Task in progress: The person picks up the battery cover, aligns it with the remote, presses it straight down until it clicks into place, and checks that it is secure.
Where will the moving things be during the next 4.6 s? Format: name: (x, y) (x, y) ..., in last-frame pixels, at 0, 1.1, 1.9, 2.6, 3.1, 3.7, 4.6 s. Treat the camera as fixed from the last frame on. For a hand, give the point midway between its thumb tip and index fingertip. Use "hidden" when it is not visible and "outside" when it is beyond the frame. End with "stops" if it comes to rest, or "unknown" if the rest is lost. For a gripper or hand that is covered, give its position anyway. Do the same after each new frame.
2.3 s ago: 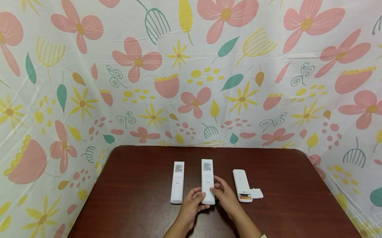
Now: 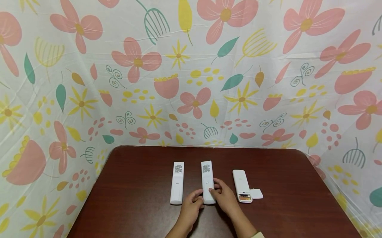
left hand: (209, 195) (209, 195) (209, 196) (208, 194) (210, 192) (214, 191) (221, 193)
right hand: (217, 184) (218, 185) (218, 186) (219, 183) (222, 184) (225, 184) (238, 185)

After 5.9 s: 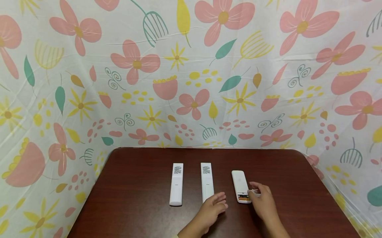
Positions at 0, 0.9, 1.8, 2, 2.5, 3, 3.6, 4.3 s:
left hand: (232, 200) (238, 201) (243, 200) (243, 199) (242, 198) stops

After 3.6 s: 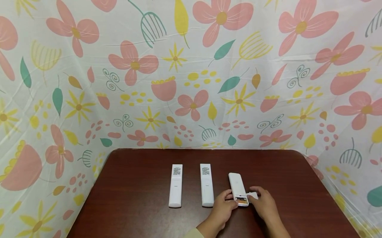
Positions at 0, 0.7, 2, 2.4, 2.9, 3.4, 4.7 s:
short rounded white remote: (238, 189) (238, 191) (236, 189) (231, 186) (225, 183) (221, 182) (207, 177)
square white battery cover: (252, 196) (251, 195) (250, 190) (246, 188) (240, 187) (236, 188) (228, 190)
left hand: (242, 197) (243, 197) (240, 199) (235, 197) (229, 192) (225, 188) (213, 182)
right hand: (256, 192) (254, 191) (253, 187) (249, 185) (245, 186) (240, 187) (235, 188)

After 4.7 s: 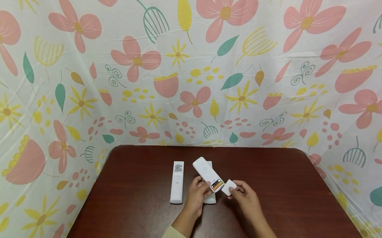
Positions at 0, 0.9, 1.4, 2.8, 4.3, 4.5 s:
square white battery cover: (229, 188) (223, 189) (221, 188) (218, 188) (215, 191) (216, 191)
right hand: (236, 186) (231, 187) (230, 187) (225, 188) (220, 189) (220, 189)

